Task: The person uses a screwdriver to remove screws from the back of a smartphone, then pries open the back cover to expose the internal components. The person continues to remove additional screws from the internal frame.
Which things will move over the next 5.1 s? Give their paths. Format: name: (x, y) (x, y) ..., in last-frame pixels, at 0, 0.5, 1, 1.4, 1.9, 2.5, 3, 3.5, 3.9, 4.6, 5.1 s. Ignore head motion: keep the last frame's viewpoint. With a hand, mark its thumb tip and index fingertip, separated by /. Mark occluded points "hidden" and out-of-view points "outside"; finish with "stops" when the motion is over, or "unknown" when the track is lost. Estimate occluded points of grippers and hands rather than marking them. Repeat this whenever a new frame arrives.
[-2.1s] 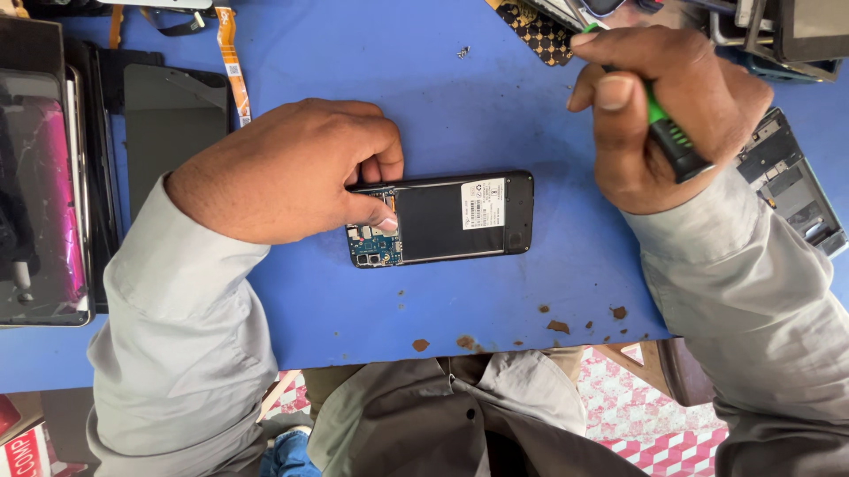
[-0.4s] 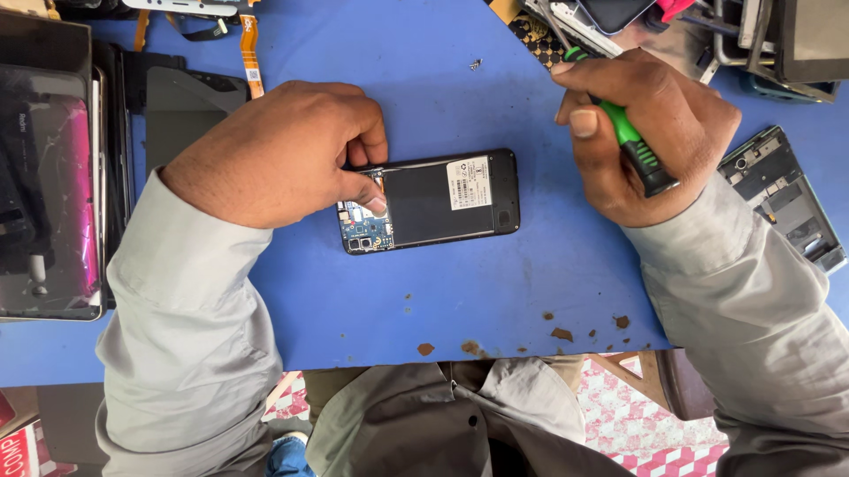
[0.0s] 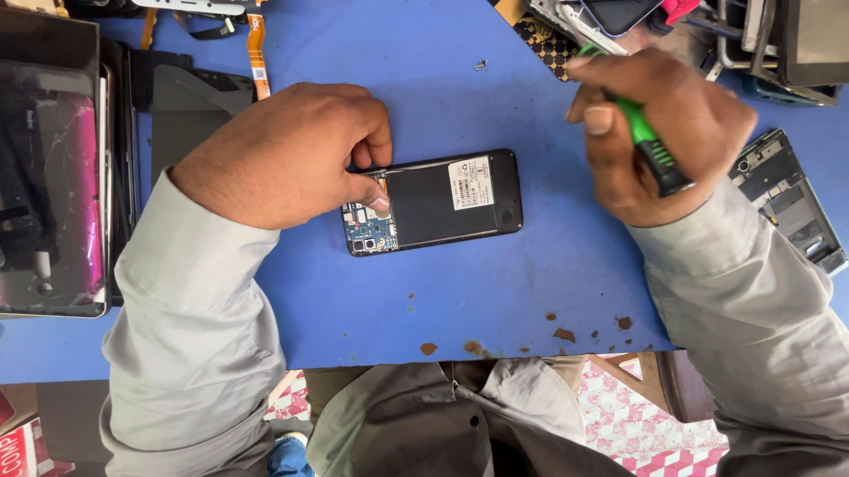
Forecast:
green and black screwdriver: (637, 122) (675, 118) (776, 14) outside (702, 43) (578, 174) (581, 161) (574, 163) (575, 169) (556, 174) (542, 186)
black smartphone with white battery label: (432, 201) (475, 192) (482, 182) (444, 191) (444, 191) (492, 192) (480, 178) (476, 170) stops
left hand: (385, 200)/(371, 162) (480, 239)/(452, 134) (476, 227)/(455, 139) (502, 110)/(451, 90) (476, 71)/(430, 98) (491, 248)/(488, 143) (463, 218)/(479, 129) (466, 212)/(475, 117) (468, 214)/(476, 124) stops
right hand: (591, 100)/(597, 71) (616, 149)/(667, 75) (725, 74)/(838, 5) (780, 3)/outside (677, 70)/outside (601, 130)/(636, 93) (597, 147)/(653, 98) (555, 185)/(613, 103) (560, 193)/(612, 113) (531, 199)/(568, 127) (576, 170)/(550, 166)

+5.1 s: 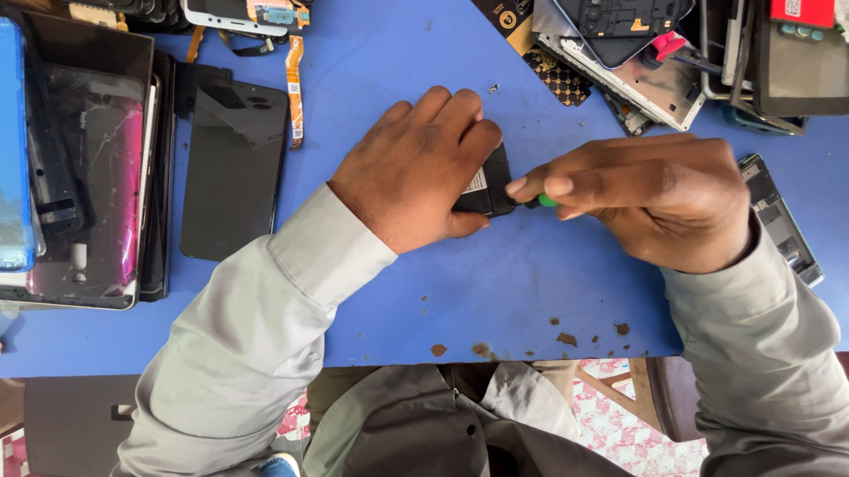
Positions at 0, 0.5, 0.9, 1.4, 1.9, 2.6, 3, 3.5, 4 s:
green and black screwdriver: (547, 200) (549, 181) (556, 173) (547, 184) (537, 203) (556, 205) (556, 198) (561, 197) (556, 182)
black smartphone with white battery label: (483, 186) (482, 185) (484, 187) (467, 183) (466, 195) stops
left hand: (472, 228)/(483, 148) (475, 228)/(484, 146) (474, 226)/(484, 151) (468, 209)/(477, 106) (456, 240)/(452, 144) (463, 245)/(423, 144) stops
right hand: (576, 187)/(556, 180) (566, 182)/(551, 150) (560, 190)/(556, 142) (555, 195)/(542, 141) (543, 231)/(530, 167) (552, 252)/(541, 176) (549, 236)/(544, 167) (559, 223)/(547, 167) (566, 204)/(548, 142)

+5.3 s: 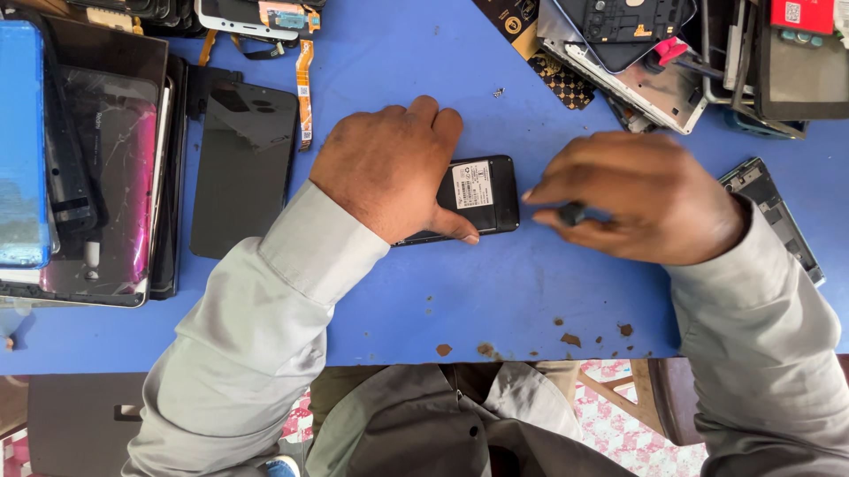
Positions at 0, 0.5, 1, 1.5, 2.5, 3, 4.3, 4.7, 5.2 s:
green and black screwdriver: (572, 213) (533, 234) (523, 234) (541, 218) (581, 158) (597, 130) (572, 156) (561, 158) (550, 172)
right hand: (562, 222)/(543, 194) (544, 244)/(525, 220) (532, 245)/(525, 220) (551, 230)/(541, 206) (556, 176)/(562, 135) (594, 133)/(674, 76) (549, 175)/(611, 101) (549, 163)/(594, 114) (522, 191)/(566, 144)

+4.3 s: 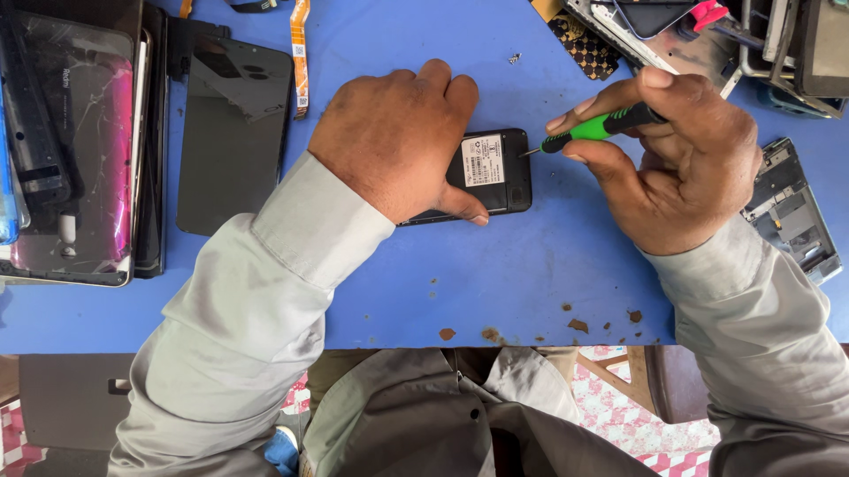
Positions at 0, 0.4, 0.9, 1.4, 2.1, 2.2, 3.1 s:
green and black screwdriver: (594, 129) (581, 130) (569, 146) (588, 105) (582, 121) (586, 128) (573, 154)
right hand: (566, 149)/(647, 64) (566, 136)/(624, 81) (536, 167)/(593, 114) (549, 140)/(613, 51) (551, 173)/(583, 87) (547, 171)/(589, 91) (548, 177)/(603, 119)

